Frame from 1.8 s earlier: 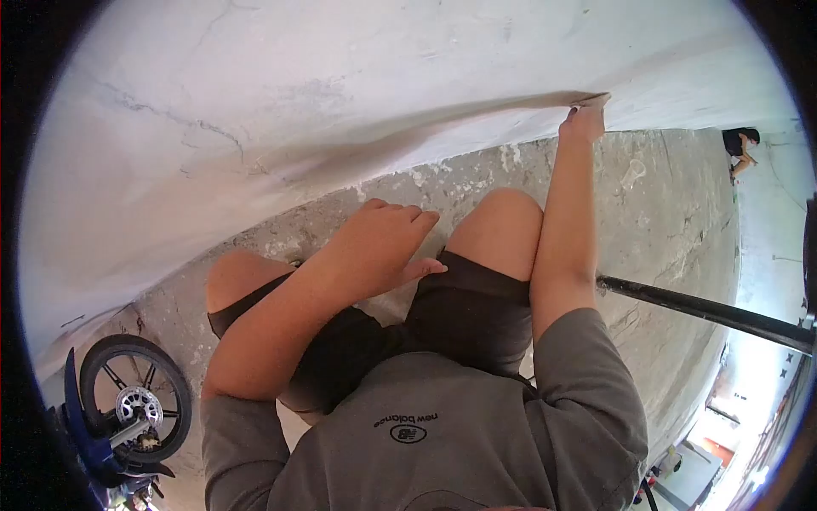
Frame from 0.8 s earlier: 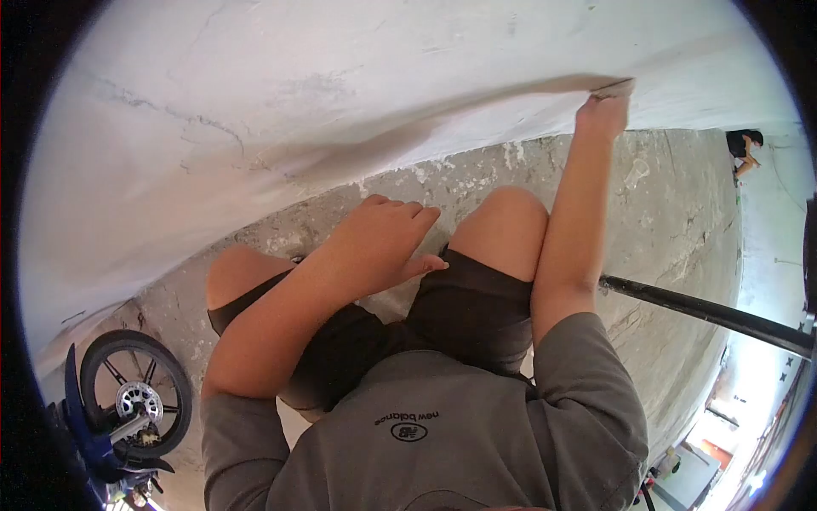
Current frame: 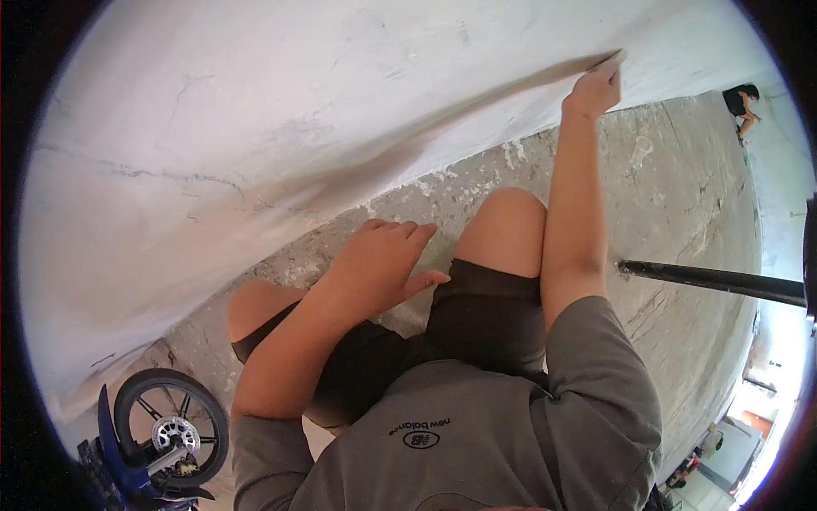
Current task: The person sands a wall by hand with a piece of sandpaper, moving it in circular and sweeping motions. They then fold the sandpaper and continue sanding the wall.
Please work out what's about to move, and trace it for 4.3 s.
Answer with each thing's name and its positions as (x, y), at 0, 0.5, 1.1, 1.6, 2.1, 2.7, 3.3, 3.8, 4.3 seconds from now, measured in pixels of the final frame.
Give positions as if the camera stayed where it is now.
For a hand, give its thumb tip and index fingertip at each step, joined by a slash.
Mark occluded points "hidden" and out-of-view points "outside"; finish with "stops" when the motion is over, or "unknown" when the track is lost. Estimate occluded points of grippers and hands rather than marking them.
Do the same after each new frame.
round grey sandpaper piece: (609, 60) (622, 50) (592, 81) (591, 77) (593, 71) (614, 46) (586, 81) (614, 43) (578, 2)
right hand: (624, 61)/(604, 53) (611, 56)/(595, 49) (598, 78)/(581, 70) (599, 71)/(586, 63) (605, 69)/(589, 59) (598, 49)/(592, 44) (596, 71)/(589, 66) (595, 47)/(605, 40) (542, 28)/(565, 1)

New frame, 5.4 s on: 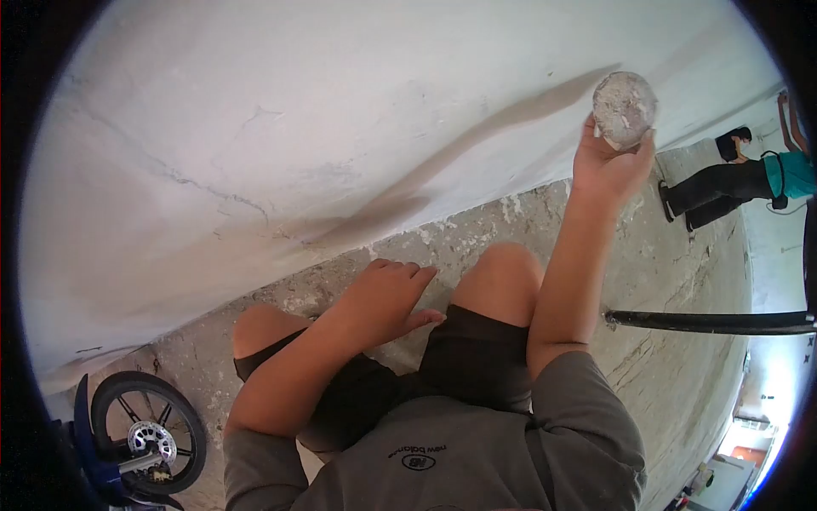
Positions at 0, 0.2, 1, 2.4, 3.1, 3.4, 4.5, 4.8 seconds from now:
round grey sandpaper piece: (624, 109) (608, 103) (607, 101) (412, 377) (390, 394) (381, 397) (336, 358) (491, 243)
left hand: (437, 318)/(433, 269) (438, 318)/(434, 269) (437, 319)/(433, 271) (365, 267)/(379, 235) (380, 330)/(395, 289) (376, 321)/(386, 303) (357, 309)/(371, 268) (285, 248)/(345, 197)
right hand: (654, 134)/(641, 111) (641, 129)/(613, 97) (615, 120)/(616, 96) (485, 352)/(447, 370) (458, 379)/(420, 400) (446, 386)/(412, 407) (374, 346)/(355, 358) (560, 232)/(494, 228)

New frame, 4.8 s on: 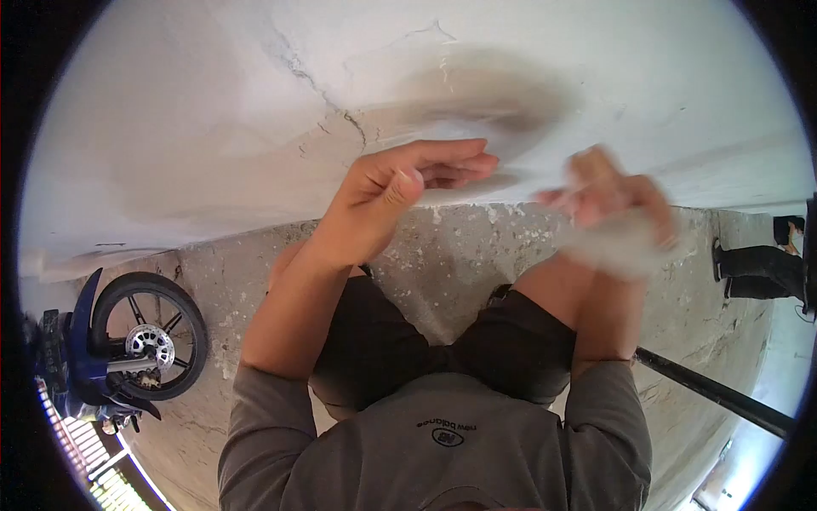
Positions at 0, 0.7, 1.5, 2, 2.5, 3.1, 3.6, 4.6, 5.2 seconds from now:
round grey sandpaper piece: (615, 245) (713, 125) (718, 150) (710, 141) (732, 142) (700, 150) (682, 127) (679, 122) (692, 133)
left hand: (425, 182)/(482, 151) (474, 194)/(504, 182) (502, 259)/(476, 268) (505, 269)/(473, 271) (483, 310)/(477, 272) (483, 320)/(499, 306) (504, 319)/(521, 302) (508, 315)/(522, 301) (511, 331)/(517, 313)
right hand: (671, 256)/(628, 233) (694, 122)/(715, 112) (715, 151)/(723, 143) (701, 142)/(711, 132) (724, 145)/(728, 132) (692, 154)/(692, 138) (660, 139)/(682, 121) (652, 129)/(674, 105) (670, 136)/(691, 123)

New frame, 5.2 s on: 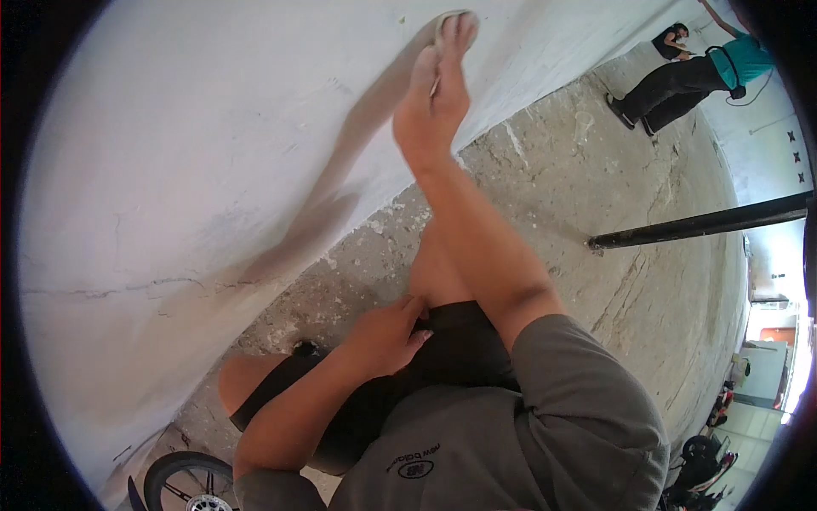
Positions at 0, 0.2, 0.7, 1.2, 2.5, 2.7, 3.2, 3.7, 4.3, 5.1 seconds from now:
round grey sandpaper piece: (453, 28) (466, 20) (425, 41) (468, 25) (442, 41) (442, 41) (441, 41) (440, 40) (442, 40) (462, 30)
right hand: (428, 54)/(447, 20) (446, 41)/(464, 13) (407, 71)/(432, 30) (444, 43)/(469, 17) (420, 66)/(442, 31) (418, 66)/(443, 30) unknown

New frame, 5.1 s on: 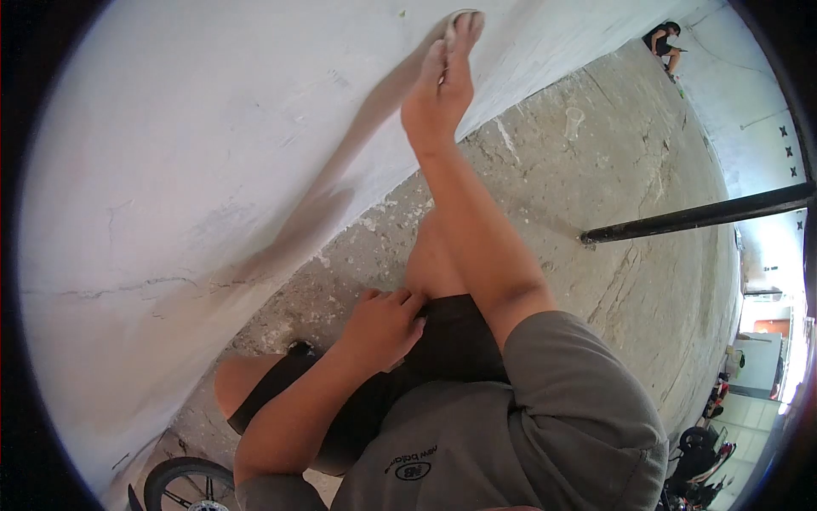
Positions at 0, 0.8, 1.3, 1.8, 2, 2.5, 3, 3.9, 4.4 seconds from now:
round grey sandpaper piece: (460, 26) (489, 65) (491, 55) (493, 60) (489, 55) (477, 68) (495, 62) (482, 65) (467, 73)
right hand: (437, 47)/(462, 17) (487, 62)/(484, 59) (491, 55)/(487, 49) (493, 58)/(486, 53) (482, 53)/(476, 48) (482, 64)/(475, 59) (497, 57)/(487, 54) (480, 56)/(477, 52) (474, 59)/(473, 51)

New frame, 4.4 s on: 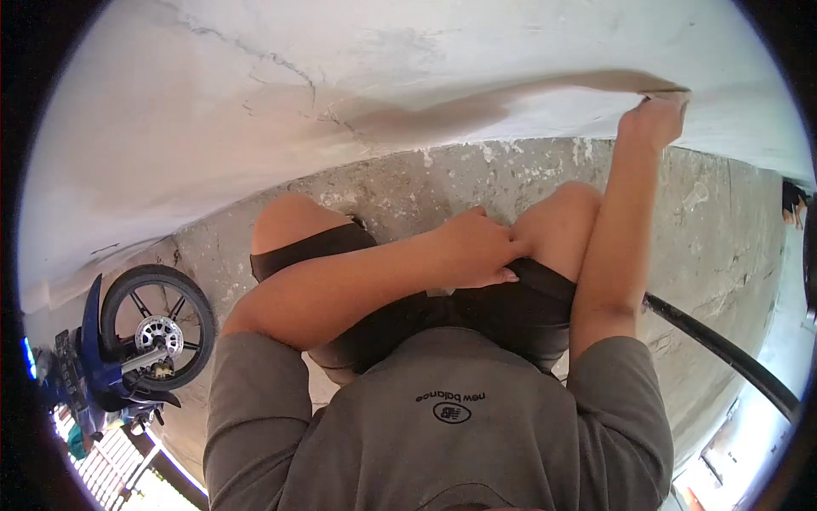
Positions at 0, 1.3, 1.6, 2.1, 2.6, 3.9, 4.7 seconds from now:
round grey sandpaper piece: (669, 96) (641, 113) (641, 114) (669, 103) (667, 104) (674, 99) (687, 101)
right hand: (684, 91)/(682, 83) (658, 105)/(658, 100) (663, 103)/(661, 94) (673, 95)/(672, 84) (679, 103)/(670, 92) (685, 95)/(678, 82) (700, 101)/(686, 85)

